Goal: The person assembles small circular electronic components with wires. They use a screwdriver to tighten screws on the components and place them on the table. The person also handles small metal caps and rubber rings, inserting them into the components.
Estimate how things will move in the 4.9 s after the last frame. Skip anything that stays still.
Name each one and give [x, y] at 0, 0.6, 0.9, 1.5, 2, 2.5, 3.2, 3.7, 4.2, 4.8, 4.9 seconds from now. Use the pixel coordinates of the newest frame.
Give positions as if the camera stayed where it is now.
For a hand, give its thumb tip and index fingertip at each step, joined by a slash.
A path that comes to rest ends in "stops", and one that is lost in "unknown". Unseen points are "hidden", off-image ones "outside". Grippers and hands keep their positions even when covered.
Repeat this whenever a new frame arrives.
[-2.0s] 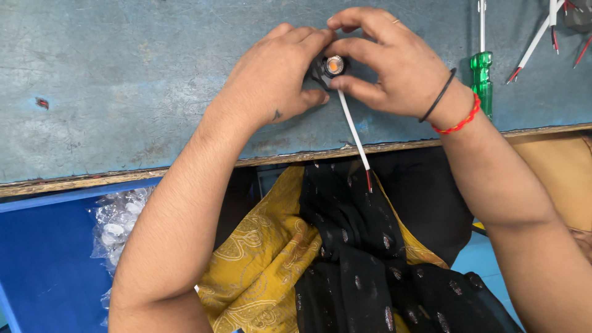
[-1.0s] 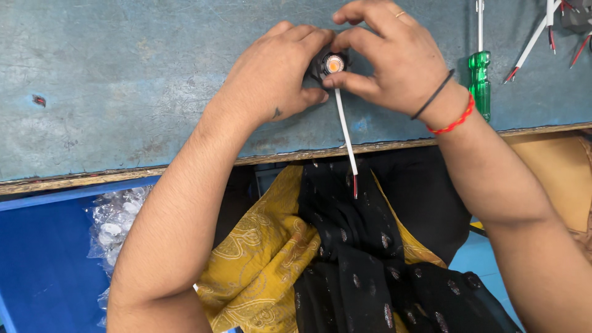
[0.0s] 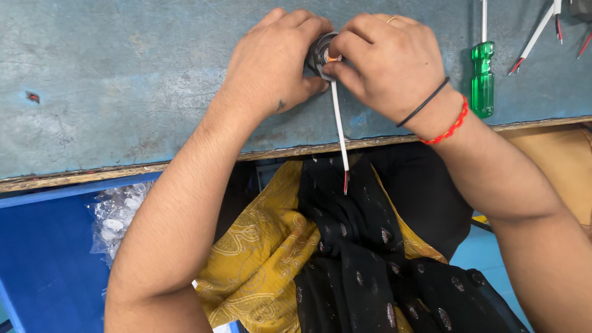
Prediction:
grey round LED housing with white wire: [323, 57] [321, 58] [323, 58] [327, 62] [333, 61] [335, 60] [333, 60] [332, 60] [329, 57] [319, 56] [318, 56]
left hand: [322, 87]/[326, 26] [321, 87]/[323, 28] [321, 88]/[323, 31] [323, 88]/[329, 30] [333, 89]/[336, 30] [331, 88]/[337, 29] [330, 88]/[334, 30] [330, 86]/[336, 29] [323, 85]/[331, 28] [317, 86]/[320, 32] [316, 86]/[319, 32]
right hand: [333, 71]/[343, 58] [334, 74]/[338, 58] [341, 69]/[334, 57] [346, 72]/[343, 60] [351, 71]/[348, 60] [351, 70]/[348, 61] [352, 69]/[353, 61] [354, 65]/[352, 59] [339, 68]/[353, 63] [331, 65]/[328, 52] [330, 63]/[329, 55]

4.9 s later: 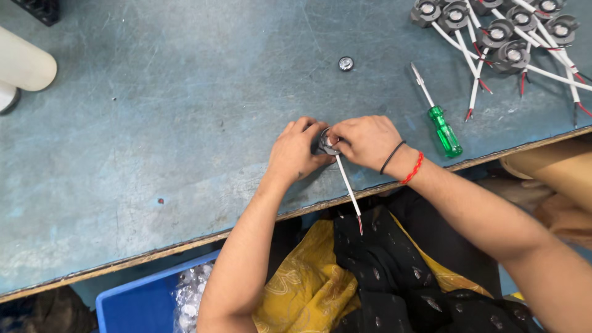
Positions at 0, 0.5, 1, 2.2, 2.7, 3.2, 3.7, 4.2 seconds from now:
grey round LED housing with white wire: [327, 142] [321, 134] [251, 106] [266, 121] [252, 118] [265, 100] [258, 104] [256, 105]
large green-handled screwdriver: [436, 112] [436, 112] [432, 109] [336, 115] [328, 126] [320, 129] [314, 143] [313, 145]
left hand: [332, 161]/[326, 127] [322, 151]/[312, 120] [253, 117]/[244, 91] [253, 122]/[261, 92] [226, 102]/[250, 84] [229, 74]/[263, 69] [225, 85]/[257, 79] [226, 86]/[255, 82]
right hand: [336, 144]/[335, 139] [350, 131]/[347, 120] [431, 128]/[445, 105] [328, 133]/[339, 134] [322, 142]/[324, 141] [312, 146]/[322, 147] [309, 157]/[316, 155] [310, 156]/[314, 156]

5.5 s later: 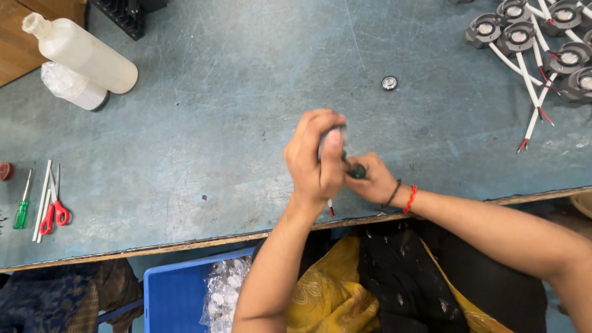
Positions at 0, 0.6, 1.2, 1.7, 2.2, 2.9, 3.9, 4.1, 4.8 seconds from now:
grey round LED housing with white wire: [333, 141] [327, 135] [306, 130] [310, 132] [314, 131] [359, 108] hidden hidden hidden
left hand: [332, 133]/[337, 121] [313, 123]/[329, 115] [277, 114]/[305, 106] [288, 116]/[312, 110] [293, 113]/[315, 110] [367, 102]/[366, 86] unknown
right hand: [340, 174]/[347, 177] [338, 175]/[362, 180] [335, 178]/[360, 182] [335, 175]/[364, 181] [339, 170]/[366, 176] [364, 156]/[367, 152] [377, 141]/[382, 144] [377, 139]/[383, 142] [379, 152]/[382, 149]

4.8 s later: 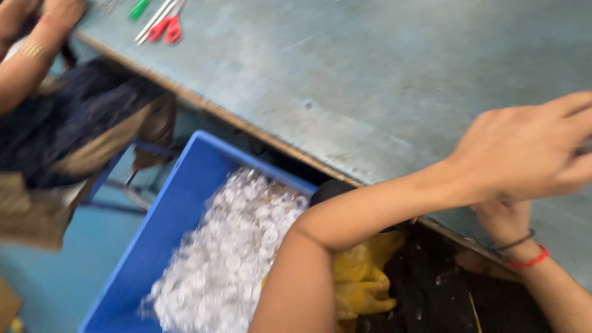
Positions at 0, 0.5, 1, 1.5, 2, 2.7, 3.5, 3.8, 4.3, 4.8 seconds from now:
grey round LED housing with white wire: hidden [480, 112] [473, 110] [480, 118] [507, 128] [535, 158] [537, 166] [550, 156] [491, 136] [473, 115]
large green-handled screwdriver: hidden [470, 185] [461, 184] [457, 186] [455, 185] [454, 194] [452, 198] [450, 195] [456, 188] [465, 184]
left hand: outside [493, 74]/[512, 99] [478, 70]/[493, 88] [490, 86]/[499, 98] [534, 123]/[533, 117] [566, 165]/[570, 143] [568, 173]/[575, 150] [583, 162]/[590, 138] [490, 104]/[504, 113] [472, 71]/[498, 97]
right hand: [477, 187]/[480, 186] [444, 188]/[455, 195] [445, 192]/[449, 191] [442, 191]/[444, 192] [433, 186]/[439, 201] [429, 189]/[437, 199] [429, 189]/[432, 196] [427, 187]/[433, 195] [432, 188]/[444, 200] [446, 184]/[454, 187]

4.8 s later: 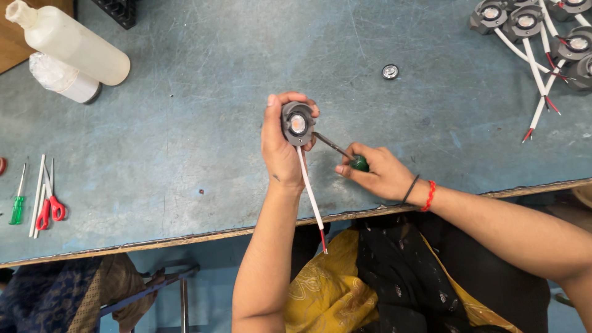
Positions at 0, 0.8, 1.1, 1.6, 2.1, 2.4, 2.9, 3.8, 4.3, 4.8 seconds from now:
grey round LED housing with white wire: [297, 124] [307, 124] [311, 125] [325, 145] [313, 120] [299, 123] [302, 120] [313, 117] [355, 115] [369, 109]
large green-handled screwdriver: [352, 159] [354, 159] [345, 162] [351, 167] [352, 158] [369, 156] [388, 139] [386, 134] [391, 124] [406, 110]
left hand: [268, 100]/[302, 101] [293, 99]/[317, 107] [308, 99]/[328, 109] [319, 116]/[333, 119] [314, 104]/[329, 115] [278, 96]/[311, 106] [277, 90]/[313, 103] [292, 96]/[322, 106] [353, 100]/[353, 90] [371, 107]/[367, 88]
right hand: [339, 170]/[349, 165] [339, 167]/[353, 167] [327, 169]/[346, 172] [331, 168]/[340, 167] [333, 166]/[351, 167] [343, 165]/[354, 165] [356, 147]/[365, 154] [358, 144]/[365, 147] [378, 128]/[368, 130] [379, 129]/[383, 110]

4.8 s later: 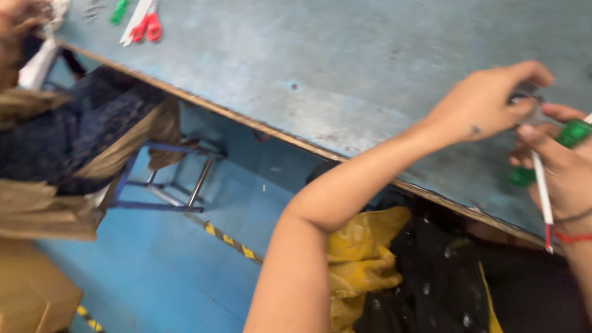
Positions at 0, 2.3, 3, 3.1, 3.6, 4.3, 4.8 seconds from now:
grey round LED housing with white wire: [527, 104] hidden [554, 104] [550, 100] [520, 124] [523, 120] [540, 103]
large green-handled screwdriver: [578, 130] hidden outside outside [580, 127] [588, 126] outside
left hand: [532, 102]/[546, 78] [484, 125]/[492, 113] [549, 121]/[570, 76] [553, 115]/[570, 74] [538, 91]/[540, 113] [537, 88]/[530, 109] [547, 89]/[555, 75]
right hand: [524, 132]/[542, 115] [529, 153]/[547, 128] [539, 139]/[573, 111] [553, 131]/[580, 112] [526, 132]/[561, 114] [523, 133]/[562, 116] [586, 124]/outside

